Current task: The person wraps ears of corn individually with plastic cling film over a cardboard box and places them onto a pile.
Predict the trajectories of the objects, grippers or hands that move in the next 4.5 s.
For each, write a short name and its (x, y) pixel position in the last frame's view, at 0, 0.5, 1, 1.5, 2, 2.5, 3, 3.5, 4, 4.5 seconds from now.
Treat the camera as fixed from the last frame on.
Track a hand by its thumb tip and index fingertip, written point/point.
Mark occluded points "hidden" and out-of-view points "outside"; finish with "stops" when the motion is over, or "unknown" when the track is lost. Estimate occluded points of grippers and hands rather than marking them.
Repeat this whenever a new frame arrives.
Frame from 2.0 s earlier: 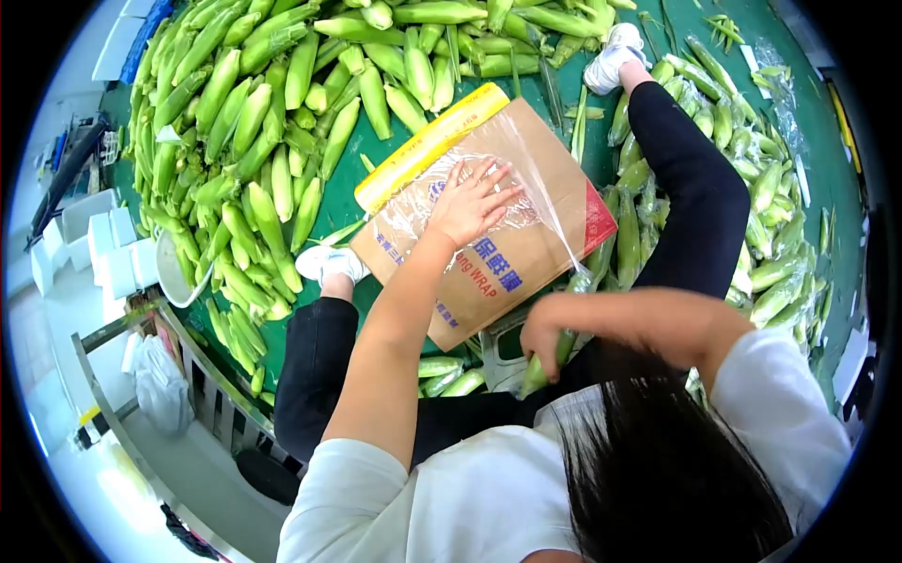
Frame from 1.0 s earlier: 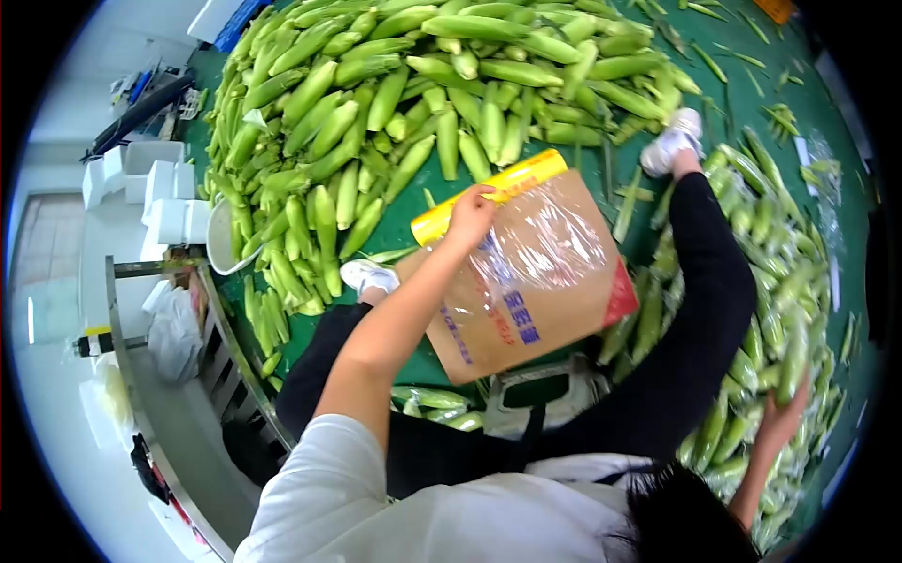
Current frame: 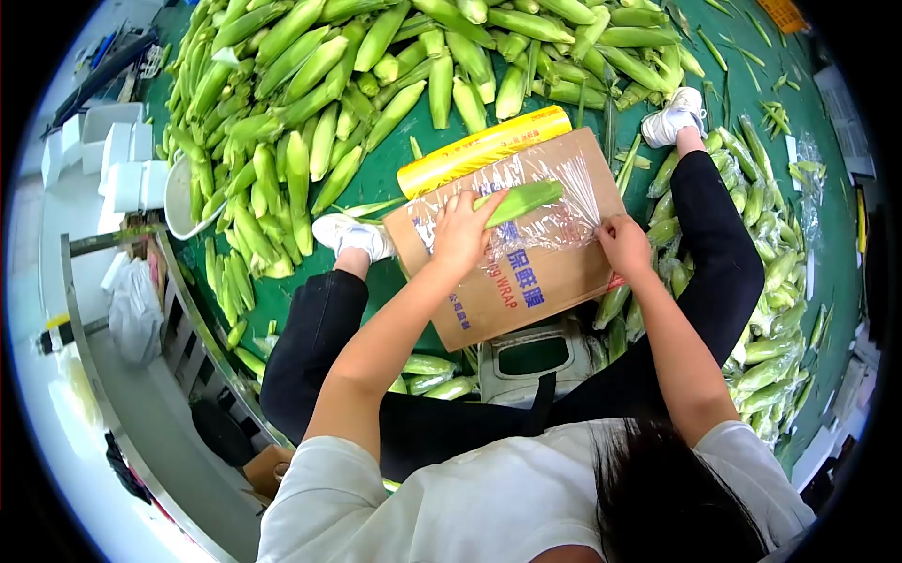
ear of corn: (516, 203) (485, 217) (514, 262) (501, 216) (571, 374) (610, 351) hidden hidden hidden hidden
ear of corn: (469, 106) (469, 106) (469, 106) (469, 106) (469, 106) (469, 106) (469, 106) (443, 66) (501, 210) (512, 252)
left hand: (487, 231)/(505, 192) (477, 286)/(476, 267) (482, 264)/(482, 258) (508, 162)/(516, 147) (547, 217)/(559, 190) (568, 335)/(593, 308) (466, 114)/(454, 120) (459, 104)/(440, 96) (490, 234)/(492, 201) (468, 283)/(466, 278)
right hand: (601, 228)/(610, 230) (505, 229)/(481, 201) (530, 264)/(510, 246) (496, 243)/(487, 209) (566, 397)/(562, 378) (599, 364)/(584, 338) (763, 389)/(783, 387) (595, 201)/(601, 192) (510, 218)/(500, 192) (540, 260)/(505, 237)

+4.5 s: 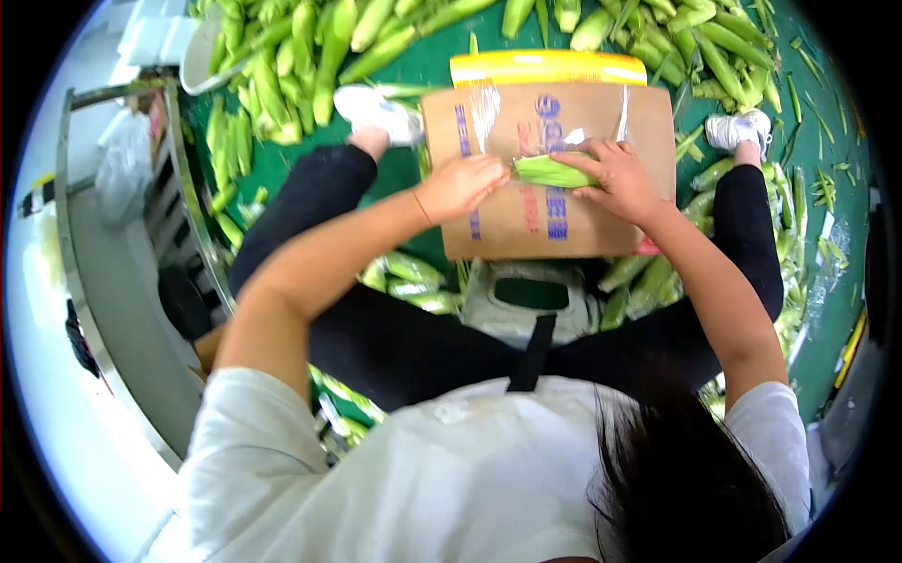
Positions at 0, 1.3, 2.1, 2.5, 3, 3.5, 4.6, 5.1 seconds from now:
ear of corn: (561, 170) (608, 391) (714, 424) hidden hidden hidden hidden hidden
ear of corn: hidden hidden hidden hidden (708, 35) (574, 98) (566, 171) (548, 122)
left hand: (501, 188)/(500, 182) (610, 187)/(626, 163) (674, 342)/(676, 323) (650, 289)/(679, 271) (624, 119)/(645, 93) (561, 120)/(565, 75) (509, 176)/(504, 171) (482, 45)/(476, 18)
right hand: (582, 193)/(556, 154) (601, 412)/(581, 368) (685, 441)/(717, 426) (788, 178)/(787, 165) (711, 48)/(699, 57) (639, 151)/(652, 149) (581, 188)/(564, 153) (549, 98)/(553, 83)

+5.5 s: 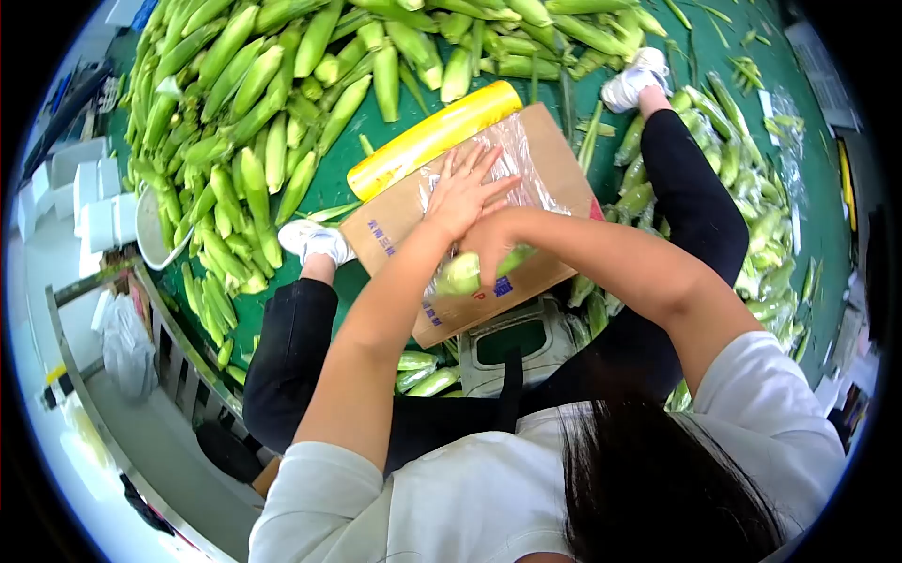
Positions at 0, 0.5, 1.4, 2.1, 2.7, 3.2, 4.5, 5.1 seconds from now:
ear of corn: (482, 267) (614, 345) (781, 274) hidden hidden hidden hidden hidden
ear of corn: hidden hidden hidden (521, 28) (472, 208) (446, 205) (540, 413) (620, 387)
left hand: (500, 199)/(516, 175) (548, 319)/(562, 307) (585, 240)/(581, 213) (449, 146)/(463, 108) (454, 238)/(455, 195) (422, 263)/(418, 258) (512, 220)/(525, 192) (559, 359)/(573, 328)
right hand: (494, 297)/(472, 279) (634, 331)/(578, 338) (768, 280)/(792, 272) (533, 73)/(539, 39) (513, 206)/(518, 193) (483, 222)/(445, 194) (544, 439)/(524, 415) (615, 429)/(594, 379)

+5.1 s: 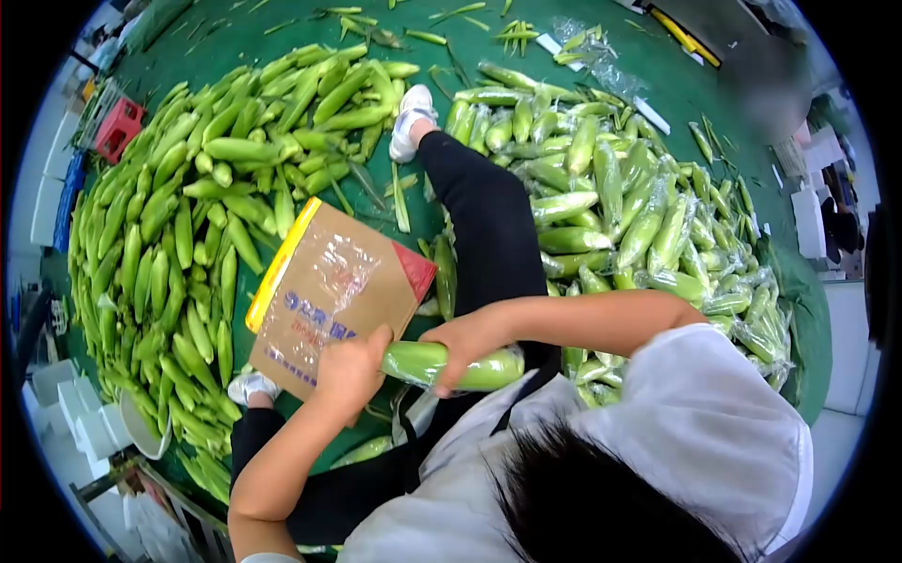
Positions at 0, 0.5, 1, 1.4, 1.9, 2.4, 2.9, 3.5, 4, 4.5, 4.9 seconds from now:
ear of corn: (451, 366) (597, 128) hidden hidden hidden hidden hidden hidden hidden hidden hidden
ear of corn: (270, 138) (270, 138) (259, 146) (336, 280) (347, 282) (320, 283) (322, 307) (353, 316) (314, 292) (432, 405) (436, 314)
left hand: (381, 370)/(382, 343) (362, 294)/(347, 270) (285, 278)/(275, 260) (262, 290)/(282, 276) (284, 297)/(304, 284) (304, 301)/(280, 281) (317, 319)/(298, 302) (295, 373)/(292, 368) (229, 315)/(218, 306) (320, 288)/(320, 264) (424, 379)/(425, 350)
right hand: (442, 399)/(420, 372) (592, 136)/(613, 115) (239, 183)/(252, 174) (269, 253)/(267, 216) (295, 260)/(299, 260) (372, 251)/(383, 236) (308, 307)/(295, 295) (353, 308)/(317, 312) (288, 317)/(275, 301) (421, 411)/(411, 418) (387, 316)/(387, 324)

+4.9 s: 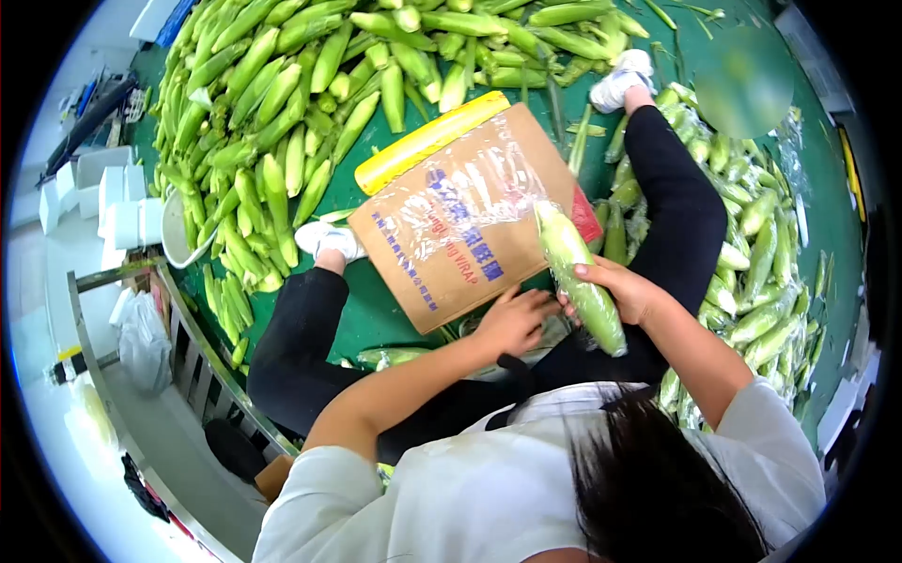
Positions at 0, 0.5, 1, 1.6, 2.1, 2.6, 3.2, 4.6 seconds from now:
ear of corn: (579, 279) (622, 260) hidden hidden hidden hidden hidden hidden
ear of corn: hidden hidden (562, 35) (514, 95) (454, 186) (428, 205) (464, 243) (668, 302)
left hand: (535, 333)/(553, 307) (602, 276)/(610, 264) (557, 329)/(576, 308) (520, 91)/(524, 90) (445, 215)/(433, 177) (429, 262)/(414, 234) (436, 238)/(438, 232) (528, 351)/(547, 311)
right hand: (575, 269)/(556, 270) (663, 269)/(643, 232) (579, 54)/(591, 49) (574, 134)/(553, 92) (528, 208)/(536, 205) (461, 205)/(424, 187) (480, 245)/(459, 231) (676, 269)/(638, 281)

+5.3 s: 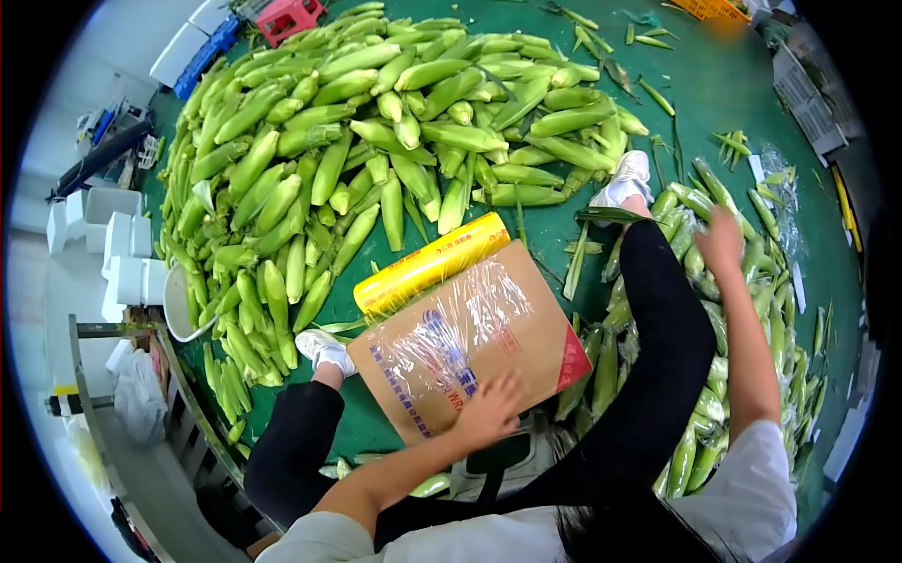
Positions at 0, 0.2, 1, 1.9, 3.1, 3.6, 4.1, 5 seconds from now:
ear of corn: (527, 196) (516, 192) (438, 304) (415, 345) (429, 361) (529, 417) (569, 426) (759, 483)
left hand: (517, 420)/(528, 386) (529, 456)/(552, 440) (436, 330)/(429, 289) (426, 408)/(420, 384) (457, 305)/(464, 284) (503, 451)/(516, 426) (549, 460)/(559, 425) (604, 370)/(618, 342)
right hand: (700, 234)/(712, 206) (548, 198)/(547, 184) (529, 307)/(553, 287) (445, 351)/(411, 329) (448, 373)/(425, 350) (531, 427)/(510, 415) (611, 446)/(579, 409) (740, 496)/(767, 488)

